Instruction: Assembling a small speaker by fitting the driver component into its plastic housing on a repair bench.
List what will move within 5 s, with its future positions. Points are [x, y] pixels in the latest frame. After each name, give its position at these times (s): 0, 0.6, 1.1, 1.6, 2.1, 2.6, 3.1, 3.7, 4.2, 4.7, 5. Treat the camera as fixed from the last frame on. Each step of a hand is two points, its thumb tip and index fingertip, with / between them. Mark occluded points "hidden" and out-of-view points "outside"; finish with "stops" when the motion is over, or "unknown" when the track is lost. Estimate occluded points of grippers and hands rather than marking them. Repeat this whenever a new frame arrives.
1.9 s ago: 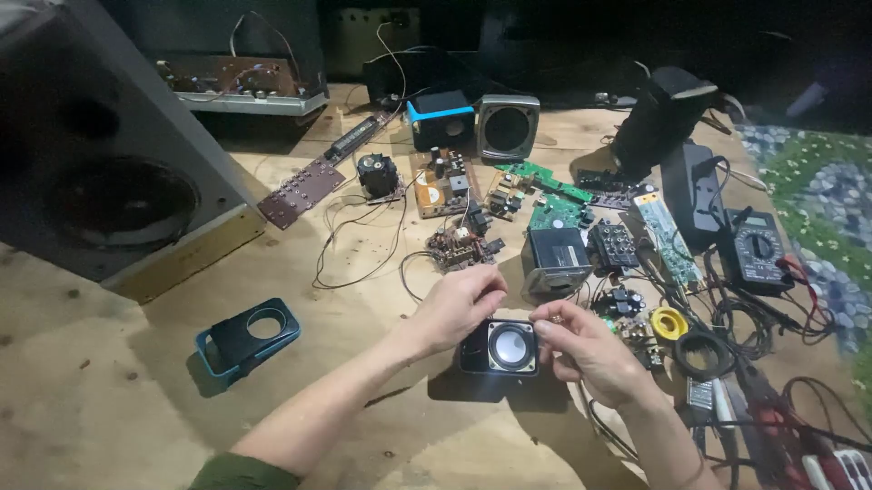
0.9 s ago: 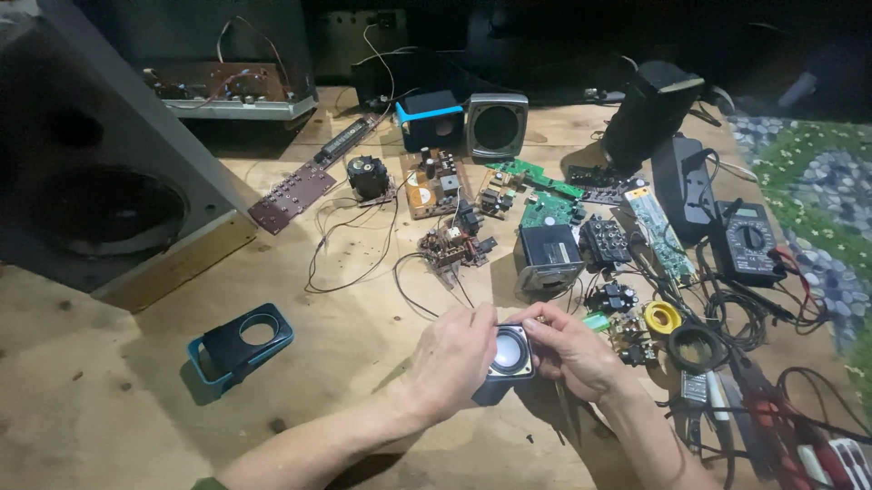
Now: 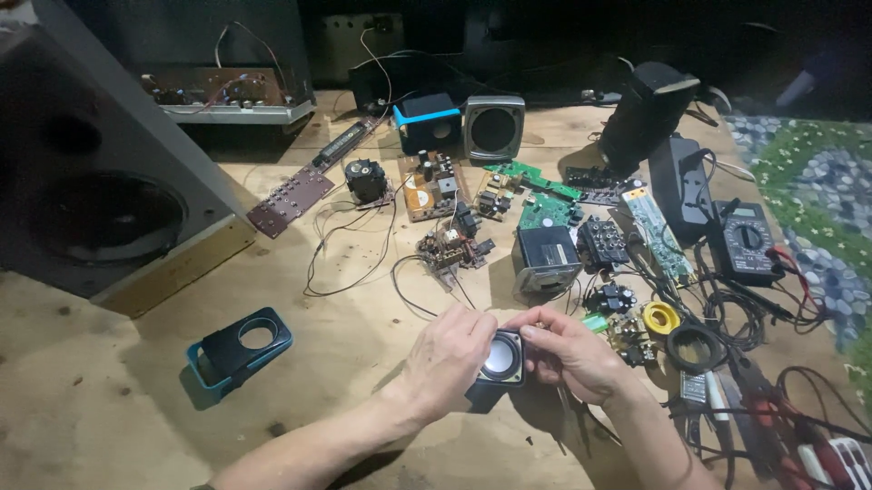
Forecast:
small black speaker housing with silver driver: [499, 358] [499, 357] [499, 361] [500, 363] [498, 363] [487, 357] [483, 356] stops
clear-handled screwdriver: [564, 406] [571, 405] [571, 406] [575, 408] [574, 408] [584, 339] [564, 309] [534, 315] [533, 314] [534, 309] [533, 304]
left hand: [481, 332]/[479, 345] [491, 324]/[481, 335] [519, 333]/[515, 331] [517, 335]/[511, 334] [521, 333]/[515, 331] [506, 321]/[511, 316] [489, 406]/[473, 308] [483, 391]/[471, 322] stops
right hand: [521, 331]/[510, 331] [530, 320]/[517, 321] [528, 321]/[520, 316] [528, 323]/[522, 315] [528, 325]/[520, 319] [577, 283]/[559, 294] [595, 256]/[573, 274] [597, 245]/[571, 294] [592, 242]/[570, 293] [588, 242]/[562, 277] [520, 291]/[512, 282]

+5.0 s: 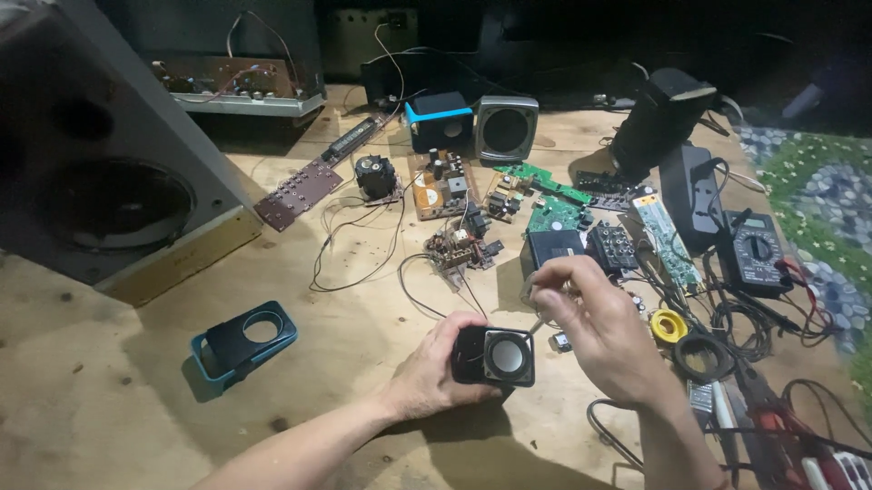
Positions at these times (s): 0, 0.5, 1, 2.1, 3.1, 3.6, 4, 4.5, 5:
right hand: [542, 296]/[532, 287] [557, 313]/[534, 267] [552, 323]/[526, 279] [554, 318]/[541, 293] [565, 315]/[537, 273] [553, 308]/[530, 277] [542, 298]/[543, 285] [547, 304]/[556, 292] [551, 298]/[554, 276]

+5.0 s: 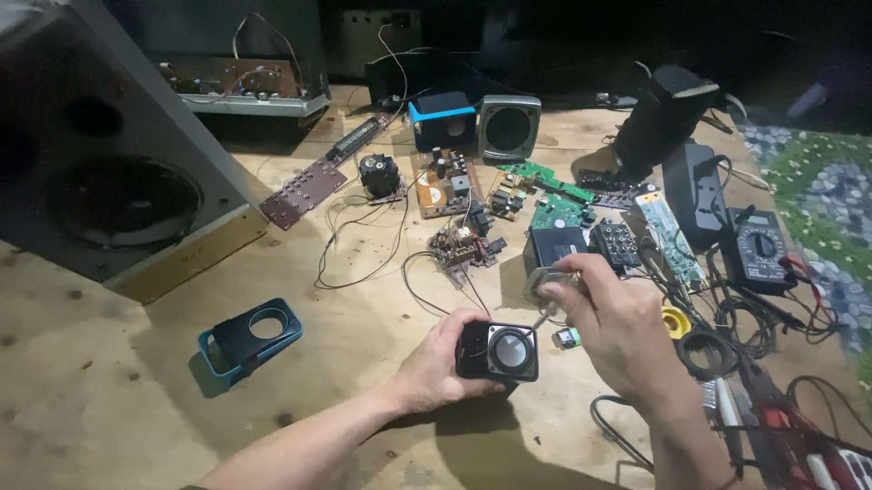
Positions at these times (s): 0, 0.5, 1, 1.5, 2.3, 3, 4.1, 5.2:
right hand: [554, 293]/[557, 272] [549, 291]/[550, 271] [554, 280]/[554, 280] [560, 328]/[546, 315] [566, 307]/[536, 271] [568, 315]/[538, 287] [565, 321]/[542, 300] [545, 295]/[558, 288]

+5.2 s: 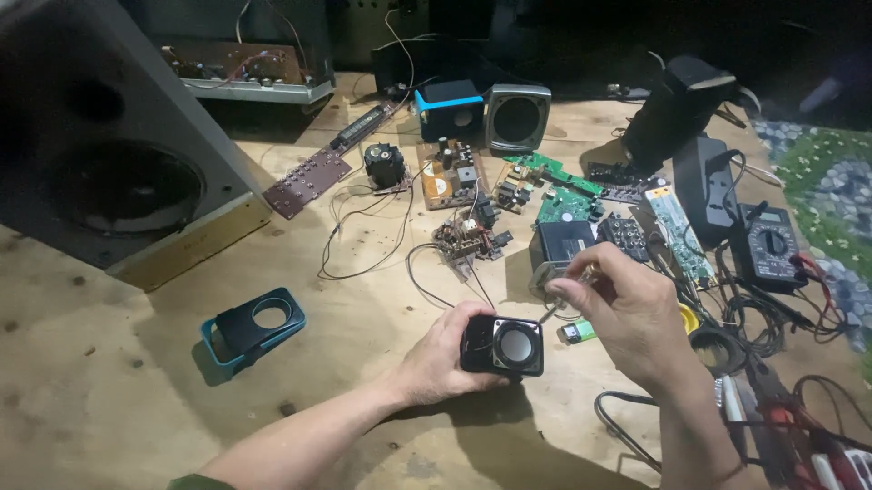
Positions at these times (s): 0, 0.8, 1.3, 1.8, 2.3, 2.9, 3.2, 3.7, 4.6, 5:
small black speaker housing with silver driver: [503, 346] [504, 349] [519, 372] stops
clear-handled screwdriver: [564, 297] [565, 301] [583, 301] [591, 310] stops
left hand: [503, 383]/[492, 316] [505, 385]/[494, 317] [549, 438]/[547, 428] [547, 443]/[539, 438] [564, 482]/[539, 462] [549, 456]/[541, 456] [541, 429]/[546, 423] [550, 475]/[554, 463] [541, 377]/[544, 371] [543, 367]/[543, 370]
right hand: [554, 290]/[568, 283] [556, 281]/[573, 265] [593, 274]/[605, 262] [598, 281]/[610, 269] [596, 288]/[607, 274] [591, 293]/[599, 278] stops

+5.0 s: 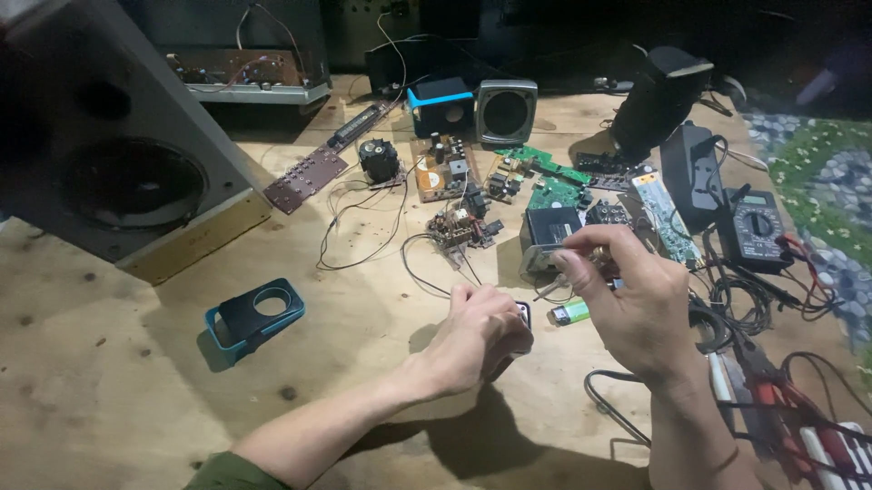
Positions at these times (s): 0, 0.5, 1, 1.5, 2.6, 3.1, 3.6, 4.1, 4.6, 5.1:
small black speaker housing with silver driver: [515, 324] [515, 324] [515, 324] [515, 324] [515, 324] [515, 324] [512, 328] [512, 329] [491, 324] [494, 323]
clear-handled screwdriver: [563, 279] [563, 282] [562, 282] [563, 282] [563, 282] [565, 287] [578, 306] [562, 326] [556, 314] [546, 313]
left hand: [525, 338]/[527, 342] [517, 326]/[511, 349] [522, 324]/[514, 342] [535, 339]/[521, 342] [510, 339]/[522, 346] [525, 339]/[518, 346] [527, 337]/[526, 348] [526, 349]/[526, 343] [497, 366]/[503, 301] [515, 360]/[510, 338]
right hand: [561, 261]/[569, 243] [560, 262]/[569, 244] [562, 261]/[570, 246] [563, 263]/[569, 244] [560, 265]/[566, 246] [564, 266]/[570, 250] [579, 284]/[585, 270] [557, 306]/[557, 294] [547, 297]/[548, 290] [537, 293]/[539, 288]

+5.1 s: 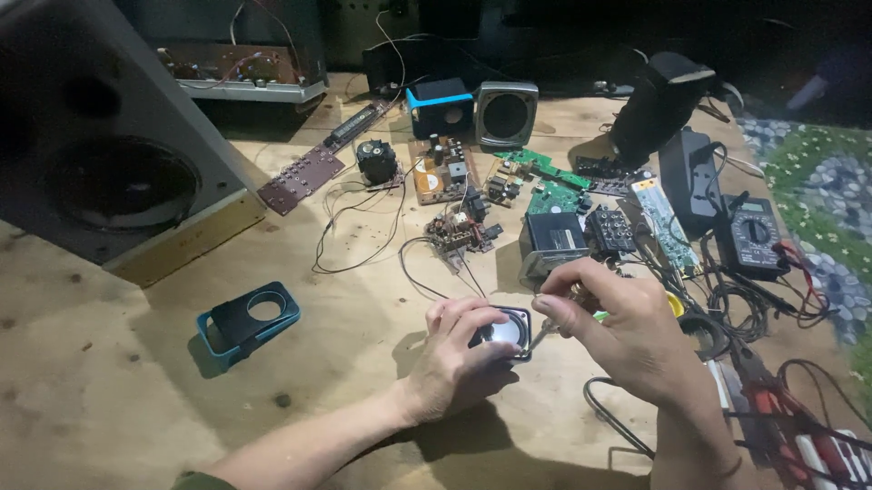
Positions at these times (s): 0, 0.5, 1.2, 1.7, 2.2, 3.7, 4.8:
left hand: [517, 369]/[513, 347] [512, 359]/[517, 348] [514, 362]/[517, 349] [519, 355]/[528, 353] [523, 357]/[529, 355] [524, 362]/[519, 347] [527, 347]/[523, 350]

